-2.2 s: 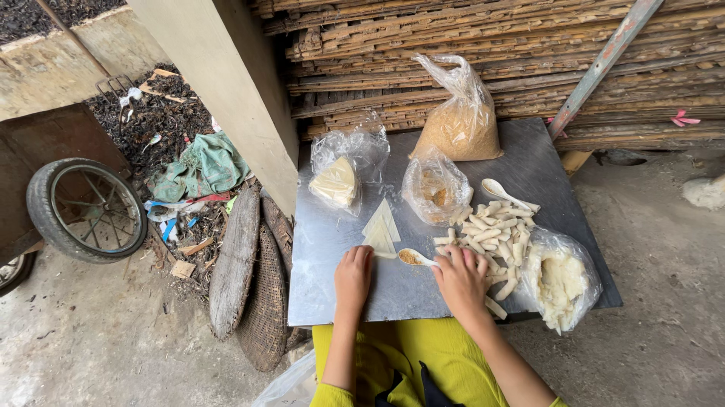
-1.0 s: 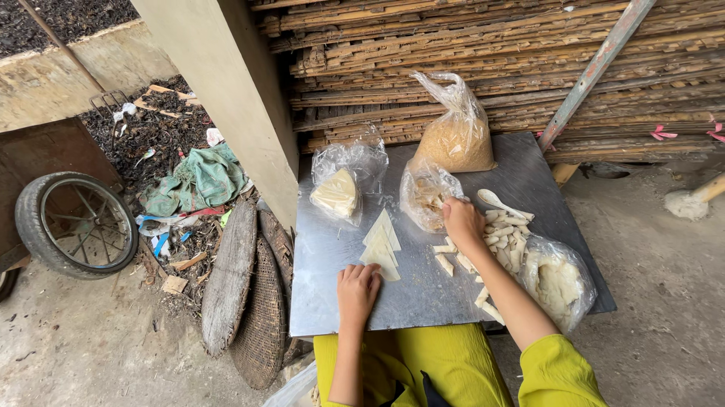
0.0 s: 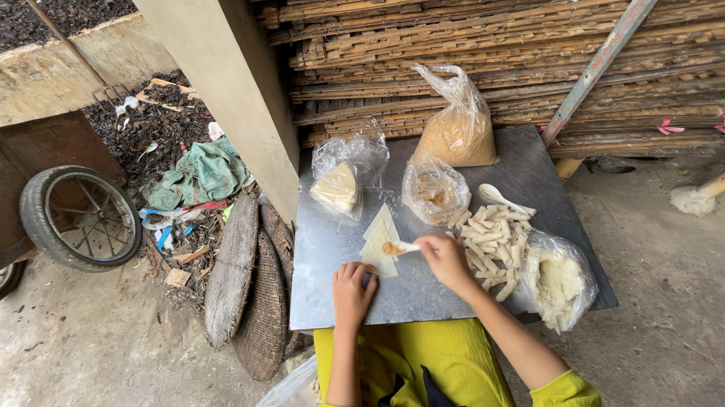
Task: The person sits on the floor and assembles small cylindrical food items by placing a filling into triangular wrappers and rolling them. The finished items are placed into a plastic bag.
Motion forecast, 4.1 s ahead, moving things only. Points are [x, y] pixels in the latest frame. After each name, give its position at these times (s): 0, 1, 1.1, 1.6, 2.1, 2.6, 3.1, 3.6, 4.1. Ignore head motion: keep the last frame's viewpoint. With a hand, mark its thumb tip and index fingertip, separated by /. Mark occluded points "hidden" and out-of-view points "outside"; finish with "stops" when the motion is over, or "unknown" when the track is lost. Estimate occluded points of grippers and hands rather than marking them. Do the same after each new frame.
white plastic spoon: [400, 248] [446, 196] [439, 203] [446, 203] [409, 241] [387, 258] [441, 206] [451, 205] [451, 205]
right hand: [423, 245]/[419, 243] [462, 190]/[459, 192] [449, 198]/[447, 201] [459, 199]/[455, 201] [431, 240]/[426, 239] [406, 261]/[400, 255] [448, 211]/[448, 202] [390, 274]/[393, 270] [377, 279]/[379, 260]

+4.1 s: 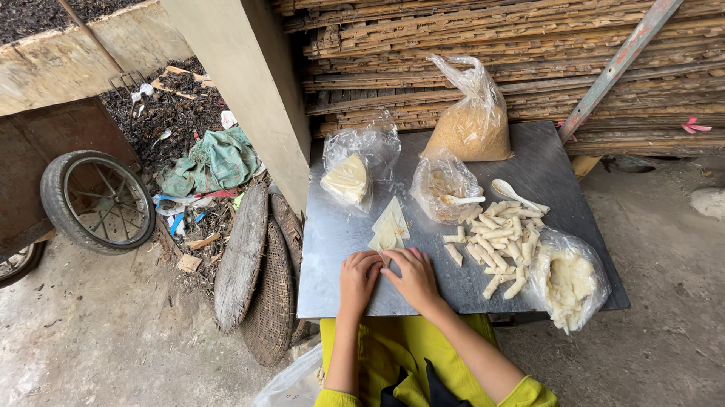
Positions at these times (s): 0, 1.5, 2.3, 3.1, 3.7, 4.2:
triangular wrapper: [387, 246] [385, 240] [381, 236] [380, 238] [396, 222] [396, 218]
left hand: [379, 265]/[379, 259] [380, 249]/[382, 243] [379, 246]/[381, 237] [378, 251]/[372, 247] stops
right hand: [384, 271]/[386, 253] [387, 247]/[387, 245] [389, 243]/[386, 239] [391, 236]/[387, 229] [397, 219]/[395, 211] [393, 220]/[397, 219]

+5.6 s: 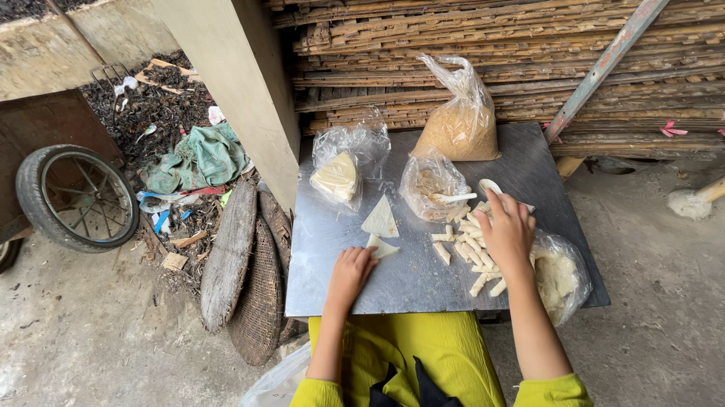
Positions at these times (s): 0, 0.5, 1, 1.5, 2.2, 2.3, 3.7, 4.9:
white plastic spoon: [453, 198] [447, 192] [446, 202] [419, 221] [436, 210] [440, 212] [423, 249] [451, 227]
open clear bag of brown filling: [435, 188] [435, 188] [435, 188] [423, 198] [442, 195] [445, 196] [436, 196] [436, 196]
triangular wrapper: [381, 248] [391, 275] [392, 277] [399, 285] [399, 285] [399, 285] [392, 279] [389, 277]
left hand: [375, 260]/[373, 250] [383, 292]/[385, 287] [383, 297]/[383, 288] [379, 257]/[377, 245] [418, 183]/[415, 173] [419, 186]/[421, 173] [380, 298]/[383, 290] [373, 296]/[377, 280]
right hand: [477, 214]/[490, 192] [466, 192]/[464, 190] [464, 199]/[458, 198] [437, 239]/[431, 226] [453, 223]/[450, 213] [454, 222]/[453, 211] [454, 255]/[444, 249] [470, 240]/[467, 239]

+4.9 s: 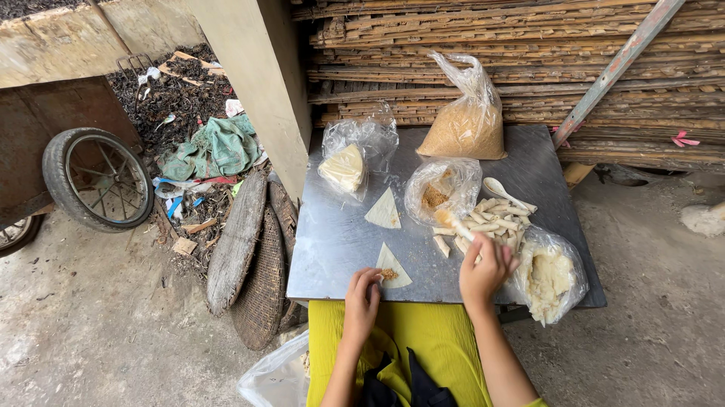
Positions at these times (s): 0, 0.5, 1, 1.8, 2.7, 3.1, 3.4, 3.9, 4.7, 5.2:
white plastic spoon: [455, 225] [445, 208] stops
triangular wrapper: [391, 269] [389, 270] [389, 269] [389, 268] [386, 260] [386, 260] [385, 259] [387, 258] stops
left hand: [373, 287]/[378, 271] [379, 289]/[377, 272] [382, 287]/[380, 270] [386, 287]/[385, 281] [385, 273]/[385, 268] [383, 270]/[383, 265] [384, 272]/[382, 264] [385, 266]/[384, 260] [386, 263]/[383, 256] [385, 264]/[385, 250]
right hand: [474, 239]/[471, 237] [419, 262]/[427, 247] [404, 287]/[409, 281] [393, 292]/[394, 276] [392, 268]/[391, 265] [390, 272]/[390, 264] [392, 268]/[387, 260] [392, 266]/[390, 258] [396, 264]/[393, 254] [394, 261]/[394, 246]

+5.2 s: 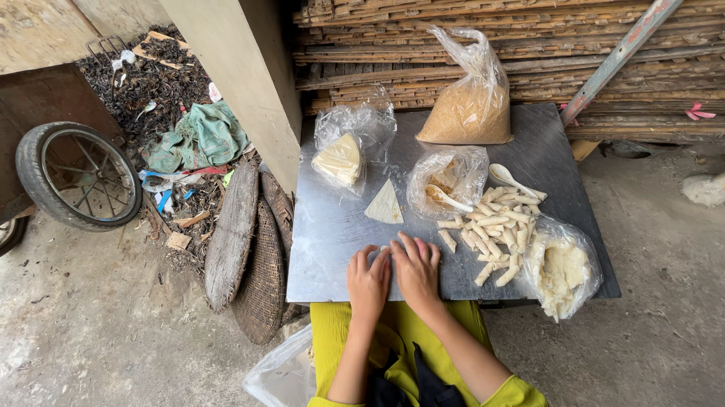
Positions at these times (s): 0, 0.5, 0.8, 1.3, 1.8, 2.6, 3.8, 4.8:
white plastic spoon: [449, 199] [449, 199] [449, 199] [457, 193] [447, 201] [409, 274] [457, 218] [441, 203]
triangular wrapper: [386, 250] [496, 231] hidden hidden hidden hidden hidden hidden
triangular wrapper: [385, 203] [383, 206] [387, 205] [387, 194] [398, 259] [391, 267] [392, 270] [388, 264]
left hand: [386, 262]/[385, 248] [379, 235]/[382, 216] [384, 222]/[385, 217] [378, 197]/[377, 194] [399, 282]/[402, 276] [383, 289]/[383, 285] [378, 291]/[385, 271] [383, 290]/[383, 281]
right hand: [395, 257]/[394, 241] [487, 220]/[494, 213] [499, 220]/[505, 199] [472, 204]/[473, 203] [464, 207]/[461, 204] [435, 279]/[432, 274] [480, 231]/[479, 230] [391, 292]/[393, 274]

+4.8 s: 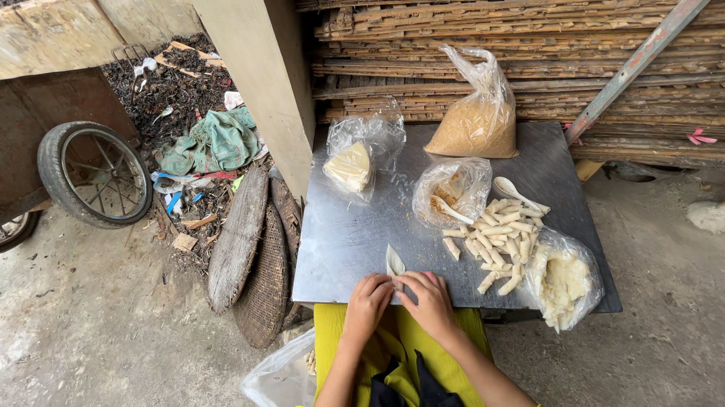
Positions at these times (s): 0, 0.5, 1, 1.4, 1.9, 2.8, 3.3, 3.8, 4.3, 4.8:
triangular wrapper: [395, 267] [393, 259] [392, 256] [390, 255] [391, 253] [388, 252] [384, 241] [457, 233] [510, 265] [516, 268]
large clear bag of finished rolls: [282, 373] [282, 373] [282, 373] [282, 373] [282, 373] [282, 373] [282, 373] [287, 344] [316, 304] [319, 288]
left hand: [390, 292]/[390, 283] [388, 269]/[388, 264] [390, 270]/[391, 265] [389, 267]/[389, 262] [388, 263]/[388, 258] [386, 262]/[385, 251] [361, 273]/[364, 263] [275, 344]/[262, 344] [331, 327]/[318, 334] [300, 314]/[302, 311]
right hand: [398, 294]/[400, 278] [398, 266]/[399, 262] [399, 266]/[398, 262] [395, 265]/[394, 261] [397, 266]/[395, 253] [398, 256]/[392, 247] [385, 245]/[387, 226] [451, 238]/[458, 226] [503, 264]/[508, 253] [510, 267]/[513, 257]

